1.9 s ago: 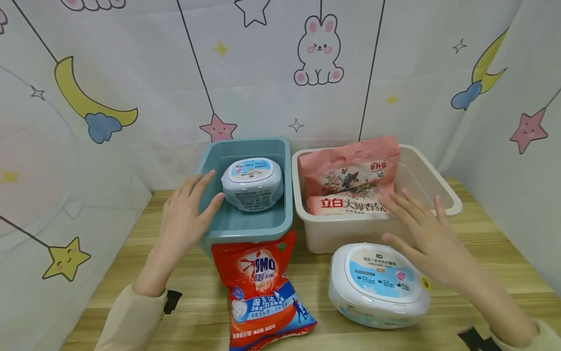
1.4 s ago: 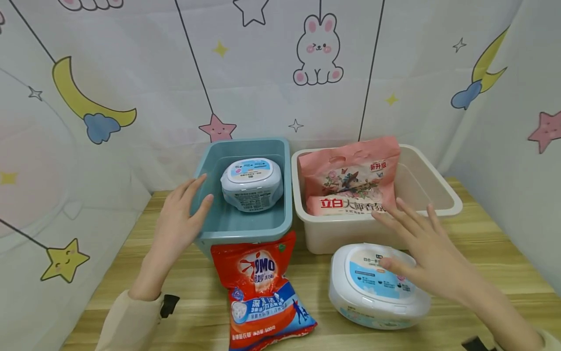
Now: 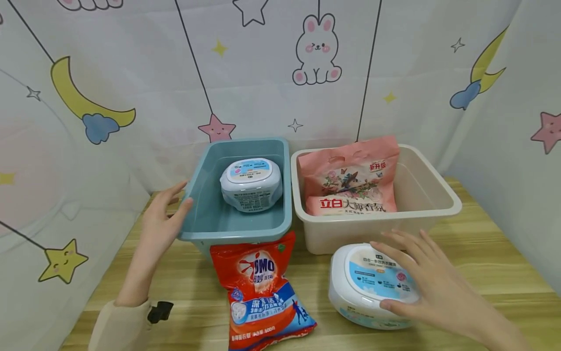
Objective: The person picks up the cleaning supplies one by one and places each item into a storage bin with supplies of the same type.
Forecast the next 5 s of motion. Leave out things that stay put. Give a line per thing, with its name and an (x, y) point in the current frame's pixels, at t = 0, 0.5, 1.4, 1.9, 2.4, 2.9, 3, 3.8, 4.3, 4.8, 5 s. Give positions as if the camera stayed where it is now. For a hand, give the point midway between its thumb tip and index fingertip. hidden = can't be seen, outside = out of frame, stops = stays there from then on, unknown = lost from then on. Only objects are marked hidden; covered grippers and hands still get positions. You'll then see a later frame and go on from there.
left hand: (186, 189) (179, 192) (180, 194) (182, 198) (182, 202) (182, 204) stops
right hand: (369, 271) (370, 276) (370, 277) (365, 278) (361, 280) stops

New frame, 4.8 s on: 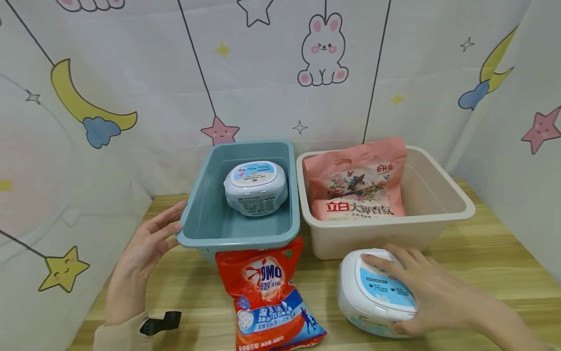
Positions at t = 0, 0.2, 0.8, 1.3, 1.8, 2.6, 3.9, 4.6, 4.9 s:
white laundry pod tub with blue label: (387, 292) (386, 293) (385, 293) (385, 290) (384, 287) (386, 282) (382, 267) (371, 252) (360, 244)
right hand: (368, 287) (368, 288) (367, 287) (367, 285) (367, 282) (368, 280) (368, 269) (360, 253) (350, 245)

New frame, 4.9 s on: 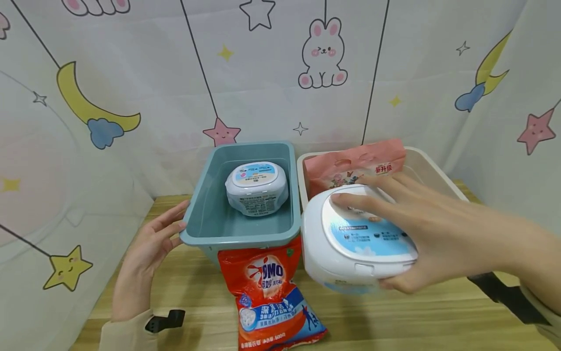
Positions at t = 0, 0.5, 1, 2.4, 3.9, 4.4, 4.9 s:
white laundry pod tub with blue label: (360, 239) (342, 229) (329, 219) (297, 189) (270, 180) (260, 177) (249, 180)
right hand: (351, 241) (331, 230) (318, 218) (282, 184) (250, 170) (241, 165) (230, 170)

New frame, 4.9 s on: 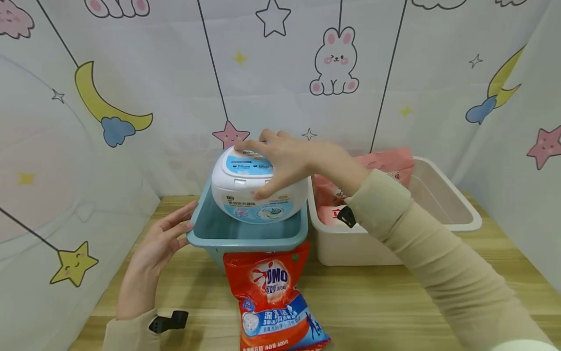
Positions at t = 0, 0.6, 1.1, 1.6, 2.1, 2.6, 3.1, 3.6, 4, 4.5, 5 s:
white laundry pod tub with blue label: (259, 183) (257, 192) (257, 197) (257, 203) (256, 206) (254, 211) (254, 215) (254, 219) (257, 220) stops
right hand: (242, 172) (240, 179) (238, 184) (238, 191) (235, 200) (231, 204) (232, 210) (231, 214) (234, 216) (237, 217) (240, 216)

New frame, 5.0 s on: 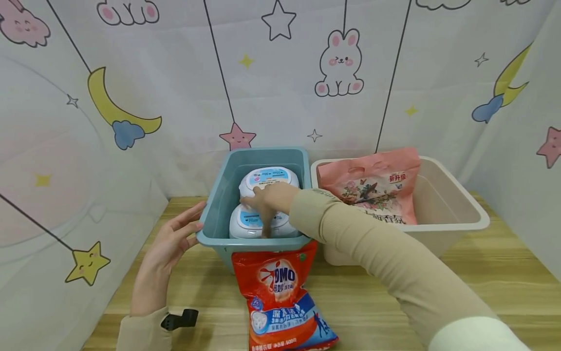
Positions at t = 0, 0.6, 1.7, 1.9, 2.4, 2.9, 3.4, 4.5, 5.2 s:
right hand: (247, 216) (251, 211) (265, 198) (267, 198) (280, 197) (296, 197) (317, 193) (358, 208) (383, 218)

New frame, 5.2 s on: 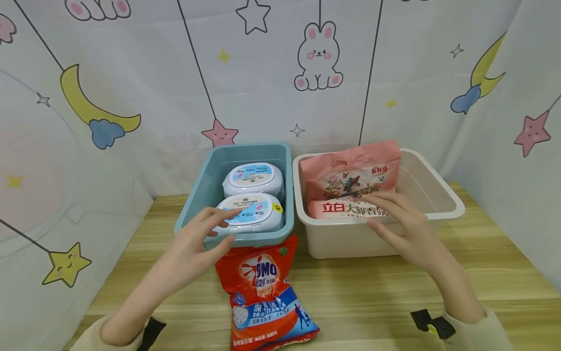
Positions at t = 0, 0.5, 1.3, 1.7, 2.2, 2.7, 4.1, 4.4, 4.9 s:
left hand: (236, 225) (248, 235) (256, 253) (266, 268) (273, 283) (274, 296) (279, 322) stops
right hand: (359, 211) (379, 214) (395, 214) (398, 213) (401, 215) (405, 216) stops

